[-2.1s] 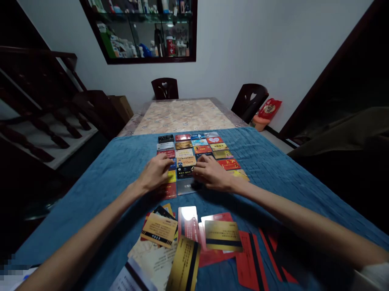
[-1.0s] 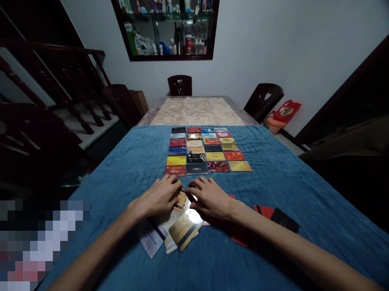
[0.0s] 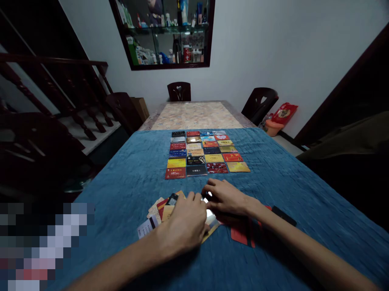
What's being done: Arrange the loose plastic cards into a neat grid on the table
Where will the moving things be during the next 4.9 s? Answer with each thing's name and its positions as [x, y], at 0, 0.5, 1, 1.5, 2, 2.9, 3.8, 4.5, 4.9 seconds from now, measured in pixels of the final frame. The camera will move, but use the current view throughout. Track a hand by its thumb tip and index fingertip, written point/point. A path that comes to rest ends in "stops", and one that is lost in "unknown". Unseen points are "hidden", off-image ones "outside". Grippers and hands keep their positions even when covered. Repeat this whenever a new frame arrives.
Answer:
gold card with black stripe: [208, 232] [210, 230] [213, 230] [211, 222] [208, 209] [202, 199] [197, 194] [196, 193] [199, 191]
left hand: [208, 222]/[202, 210] [212, 233]/[205, 219] [206, 235]/[205, 225] [203, 227]/[200, 227] [200, 211]/[196, 220] [188, 202]/[190, 211] [183, 194]/[188, 197] [184, 191]/[188, 194] [188, 187]/[189, 191]
right hand: [205, 206]/[203, 196] [211, 206]/[210, 198] [215, 232]/[209, 212] [219, 232]/[214, 217] [218, 206]/[213, 209] [217, 198]/[218, 202] [213, 197]/[200, 183] [205, 195]/[199, 185] [208, 191]/[201, 181]

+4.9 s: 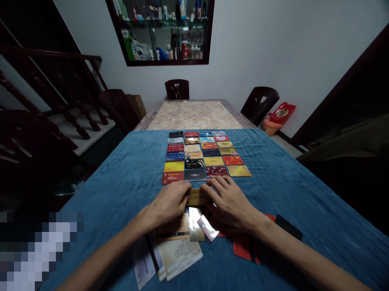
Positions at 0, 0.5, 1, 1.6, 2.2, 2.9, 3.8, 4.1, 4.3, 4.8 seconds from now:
gold card with black stripe: [198, 196] [203, 191] [208, 187] [202, 141] [196, 127] [192, 134] [193, 138] stops
left hand: [186, 195]/[188, 199] [188, 200]/[197, 186] [193, 196]/[201, 184] [189, 147]/[193, 140] [188, 133]/[190, 129] [185, 138]/[186, 138] [185, 143]/[188, 142] stops
right hand: [208, 199]/[201, 189] [212, 199]/[206, 185] [218, 196]/[211, 180] [211, 148]/[204, 138] [204, 131]/[202, 127] [199, 137]/[197, 136] [199, 142]/[197, 141] stops

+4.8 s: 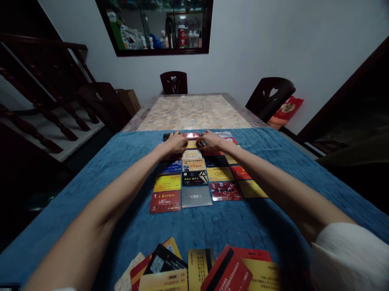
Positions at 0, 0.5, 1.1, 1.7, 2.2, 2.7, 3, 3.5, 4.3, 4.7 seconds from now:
red card with black stripe: [226, 272] [226, 272] [226, 272] [226, 272] [226, 272] [228, 272] [228, 268] [229, 267] [233, 260] [231, 250]
left hand: [185, 148]/[185, 148] [185, 149]/[186, 149] [183, 149]/[186, 149] [178, 175]/[181, 178] [215, 247]/[208, 245] outside/[225, 265] outside/[225, 272] outside/[226, 286] [228, 289]/[220, 284] [223, 271]/[217, 277]
right hand: [200, 148]/[197, 146] [201, 147]/[198, 146] [202, 147]/[198, 145] [221, 175]/[220, 177] [235, 254]/[224, 235] outside/[226, 264] outside/[231, 263] outside/[230, 268] [250, 289]/[241, 278] [250, 274]/[243, 273]

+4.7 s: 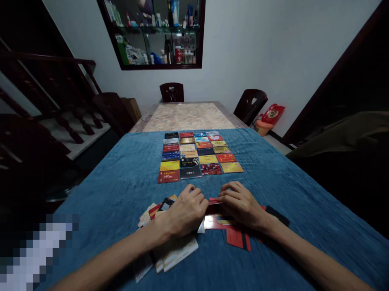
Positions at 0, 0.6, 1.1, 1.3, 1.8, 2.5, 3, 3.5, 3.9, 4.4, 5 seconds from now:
red card with black stripe: [213, 203] [210, 192] [209, 190] [210, 189] [218, 188] [204, 188] [202, 190] [201, 188] [200, 183] [197, 179] [186, 169]
left hand: [206, 204]/[202, 210] [196, 194]/[203, 196] [194, 191]/[201, 191] [194, 190]/[201, 190] [197, 191]/[203, 191] [198, 189]/[201, 188] [193, 187]/[197, 189] [192, 187]/[196, 188] [187, 181]/[191, 180] [186, 178]/[190, 176] [177, 177]/[183, 163]
right hand: [220, 202]/[217, 203] [223, 193]/[216, 187] [221, 193]/[216, 183] [219, 194]/[219, 195] [225, 185]/[222, 185] [205, 188]/[204, 189] [209, 186]/[204, 186] [209, 188]/[204, 185] [208, 188]/[202, 177] [208, 182]/[202, 171] [194, 175]/[190, 162]

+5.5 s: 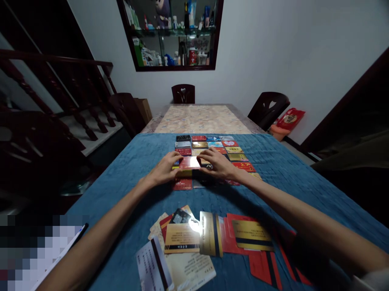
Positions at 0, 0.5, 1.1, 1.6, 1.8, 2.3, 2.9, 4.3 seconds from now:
red card with black stripe: [190, 162] [183, 150] [182, 151] [182, 151] [183, 151] stops
left hand: [180, 168]/[186, 160] [175, 155]/[179, 150] [176, 155]/[180, 153] [178, 155]/[179, 155] [177, 155]/[180, 154] [177, 155]/[180, 154] [181, 156]/[183, 157] [249, 250]/[240, 232]
right hand: [199, 169]/[195, 160] [189, 154]/[188, 151] [190, 154]/[188, 153] [191, 154]/[189, 153] [192, 154]/[189, 154] [193, 154]/[190, 154] [205, 156]/[203, 158] [253, 214]/[249, 213]

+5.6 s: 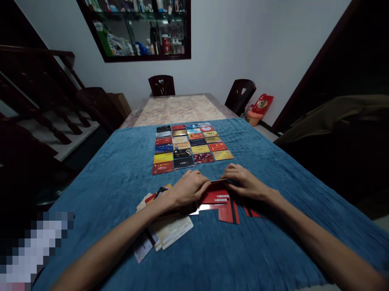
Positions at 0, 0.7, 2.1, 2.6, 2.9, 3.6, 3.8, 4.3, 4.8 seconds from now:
gold card with black stripe: [218, 181] [211, 176] [210, 172] [210, 172] [207, 166] [195, 146] [191, 140] [183, 131] [181, 132]
left hand: [209, 184]/[207, 191] [200, 179]/[208, 178] [197, 173]/[203, 170] [196, 173]/[202, 167] [195, 170]/[200, 162] [185, 152]/[191, 139] [181, 146]/[186, 135] [176, 137]/[178, 130] [175, 136]/[176, 133]
right hand: [225, 182]/[219, 184] [223, 177]/[215, 171] [222, 173]/[215, 165] [222, 174]/[214, 163] [219, 171]/[211, 158] [203, 152]/[197, 138] [199, 146]/[193, 134] [191, 134]/[188, 129] [188, 134]/[186, 131]

